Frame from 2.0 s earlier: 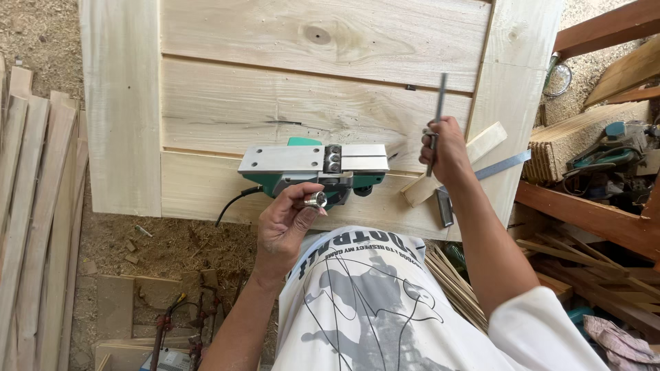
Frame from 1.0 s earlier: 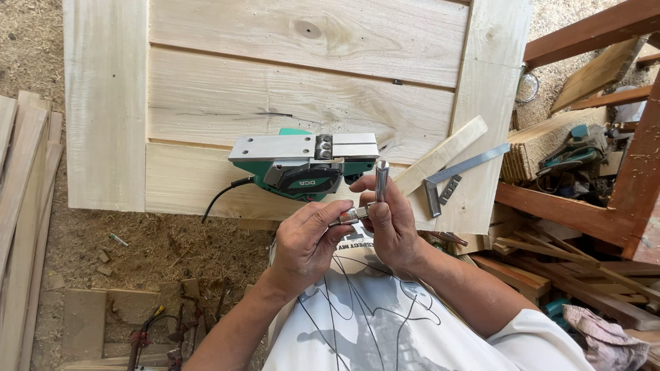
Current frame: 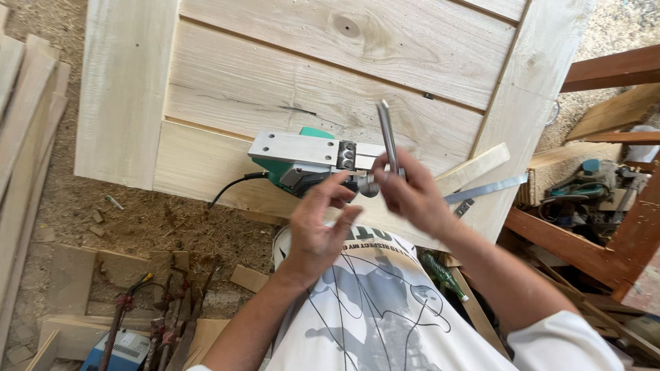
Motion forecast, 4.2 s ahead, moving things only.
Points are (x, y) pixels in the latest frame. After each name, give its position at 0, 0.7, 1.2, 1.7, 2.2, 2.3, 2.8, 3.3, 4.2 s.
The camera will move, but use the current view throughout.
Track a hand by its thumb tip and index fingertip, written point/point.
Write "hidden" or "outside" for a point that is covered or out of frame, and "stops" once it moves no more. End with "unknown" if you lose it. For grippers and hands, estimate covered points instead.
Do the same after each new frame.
metal T-handle wrench: (391, 155) (362, 142) (367, 135) (366, 136) (363, 139) (364, 141) (357, 147) (373, 162) (370, 169)
left hand: (362, 210)/(348, 175) (349, 203)/(351, 185) (349, 202)/(354, 185) (352, 201)/(353, 184) (353, 201)/(355, 182) (353, 201)/(356, 183) (352, 205)/(355, 189) (348, 204)/(354, 187) (353, 206)/(359, 189)
right hand: (379, 174)/(376, 174) (363, 141)/(356, 139) (360, 138)/(356, 140) (365, 140)/(355, 144) (346, 151)/(347, 144) (348, 148)/(343, 145) (348, 147)/(350, 145) (366, 162)/(358, 161) (358, 175)/(355, 171)

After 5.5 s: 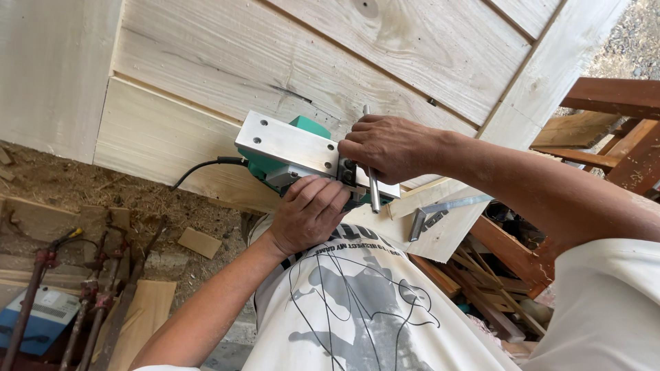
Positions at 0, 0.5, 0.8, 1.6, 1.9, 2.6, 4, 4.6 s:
green electric planer: (309, 159) (309, 153) (309, 150) (306, 148) (310, 144) stops
metal T-handle wrench: (370, 160) (375, 153) (377, 158) (375, 107) (367, 157) (377, 144) (370, 159) (370, 160)
left hand: (344, 206)/(348, 188) (353, 205)/(349, 186) (353, 204)/(347, 186) (348, 188)/(344, 182) (351, 190)/(346, 182) (353, 191)/(349, 185) (356, 198)/(344, 190) (356, 198)/(346, 190)
right hand: (354, 160)/(355, 159) (363, 166)/(363, 162) (360, 162)/(359, 158) (364, 124)/(368, 125) (362, 153)/(364, 143) (357, 165)/(362, 157) (351, 156)/(353, 148) (371, 156)/(368, 147)

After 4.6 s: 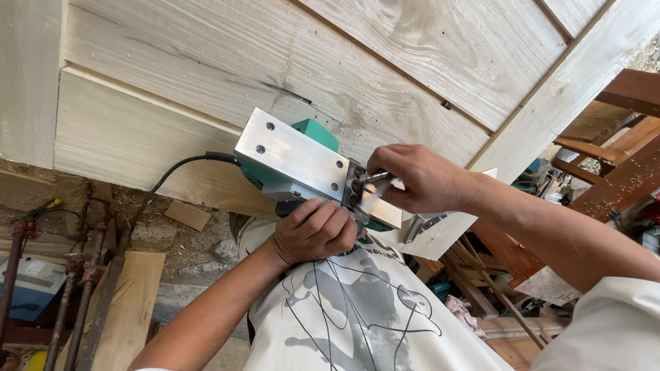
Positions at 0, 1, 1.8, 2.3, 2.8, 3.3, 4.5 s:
green electric planer: (315, 170) (310, 165) (309, 172) (323, 180) (331, 193) (329, 195) (325, 184)
metal T-handle wrench: (376, 191) (364, 179) (362, 176) (405, 146) (408, 150) (424, 155) (368, 172)
chrome socket: (362, 181) hidden hidden (392, 162) (389, 142) (399, 163) hidden
left hand: (359, 229)/(350, 222) (364, 226)/(348, 217) (360, 225)/(344, 219) (366, 232)/(354, 226) (337, 235)/(350, 224) (327, 234)/(344, 220) (358, 238)/(351, 222)
right hand: (377, 186)/(375, 177) (354, 184)/(359, 181) (359, 179)/(365, 182) (406, 151)/(395, 160) (400, 145)/(397, 146) (412, 159)/(410, 157) (370, 180)/(366, 172)

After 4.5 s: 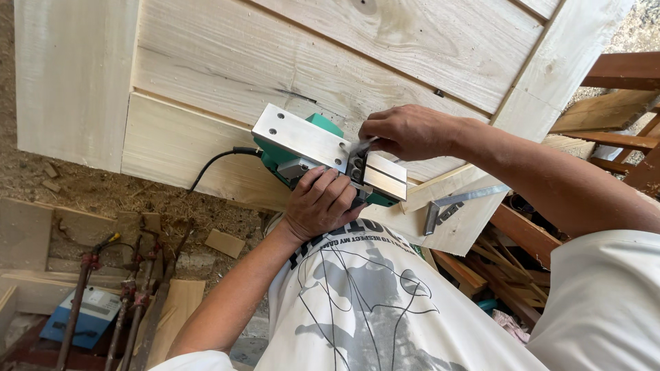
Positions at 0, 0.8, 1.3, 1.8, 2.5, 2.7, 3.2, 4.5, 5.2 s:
green electric planer: (327, 157) (323, 154) (318, 149) (324, 152) (318, 150) (317, 148) (310, 147) (319, 163) (326, 161)
metal T-handle wrench: (367, 144) (358, 139) (356, 133) (374, 120) (358, 171) (352, 166) (340, 160) (396, 143) (396, 140)
left hand: (365, 205)/(353, 187) (373, 202)/(350, 178) (369, 196)/(349, 178) (362, 200)/(352, 184) (365, 198)/(351, 175) (370, 200)/(347, 171) (364, 187)/(344, 180) (332, 213)/(333, 177) (332, 208)/(335, 178)
right hand: (370, 151)/(366, 145) (354, 145)/(361, 144) (346, 136)/(366, 142) (370, 128)/(374, 137) (362, 182)/(356, 171) (354, 176)/(354, 167) (337, 163)/(354, 166) (392, 150)/(403, 148) (410, 196)/(417, 187)

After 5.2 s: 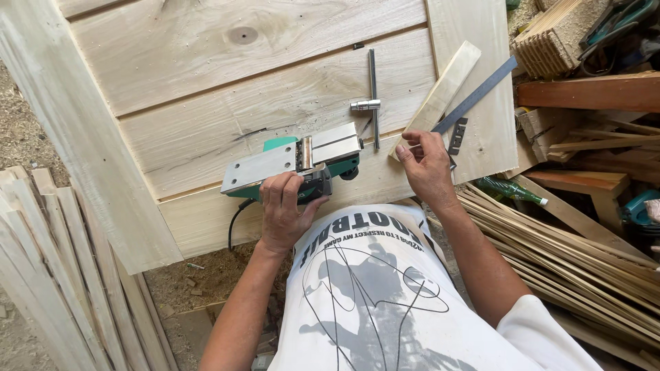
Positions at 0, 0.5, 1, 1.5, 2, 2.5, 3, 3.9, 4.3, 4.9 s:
perforated metal blade holder: (458, 136) (458, 136) (458, 136) (458, 136) (458, 136) (458, 136) (469, 132) (385, 204) (309, 269) (291, 234)
thin planer blade: (414, 146) (414, 145) (407, 140) (393, 127) (396, 84) hidden hidden (445, 165) hidden hidden
left hand: (327, 200)/(303, 177) (325, 200)/(302, 179) (326, 198)/(298, 178) (329, 198)/(300, 180) (320, 198)/(302, 174) (324, 199)/(309, 174) (329, 201)/(314, 175) (309, 199)/(316, 197) (308, 237)/(320, 249) (293, 204)/(306, 201)
right hand: (399, 147)/(405, 135) (398, 146)/(402, 136) (393, 144)/(398, 132) (380, 133)/(383, 119) (386, 83)/(389, 83) (502, 48)/(503, 49) (459, 153)/(474, 115) (465, 154)/(474, 155) (343, 227)/(328, 217) (339, 231)/(287, 163)

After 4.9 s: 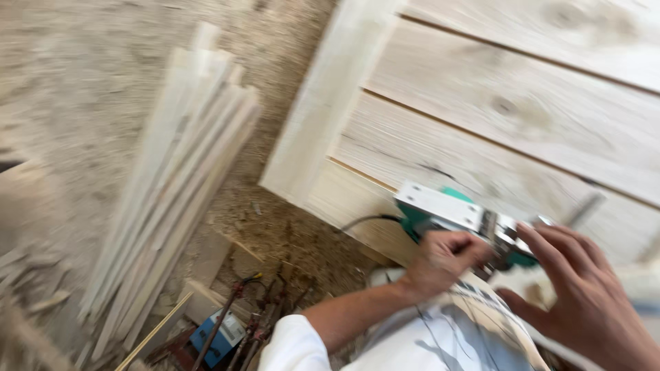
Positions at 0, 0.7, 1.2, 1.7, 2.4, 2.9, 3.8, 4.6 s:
perforated metal blade holder: (485, 270) (493, 242) (500, 242) (506, 236) (496, 243) stops
left hand: (488, 250)/(493, 255) (487, 238)/(494, 245) (492, 239)/(497, 246) (460, 217)/(454, 218) (478, 252)/(488, 224) (482, 255)/(492, 227) (481, 254)/(494, 226) (474, 260)/(491, 239)
right hand: (500, 298)/(522, 223) (491, 283)/(516, 209) (494, 274)/(519, 202) (507, 254)/(513, 194) (499, 260)/(500, 201) (498, 261)/(503, 202) (493, 260)/(503, 200) (497, 260)/(510, 213)

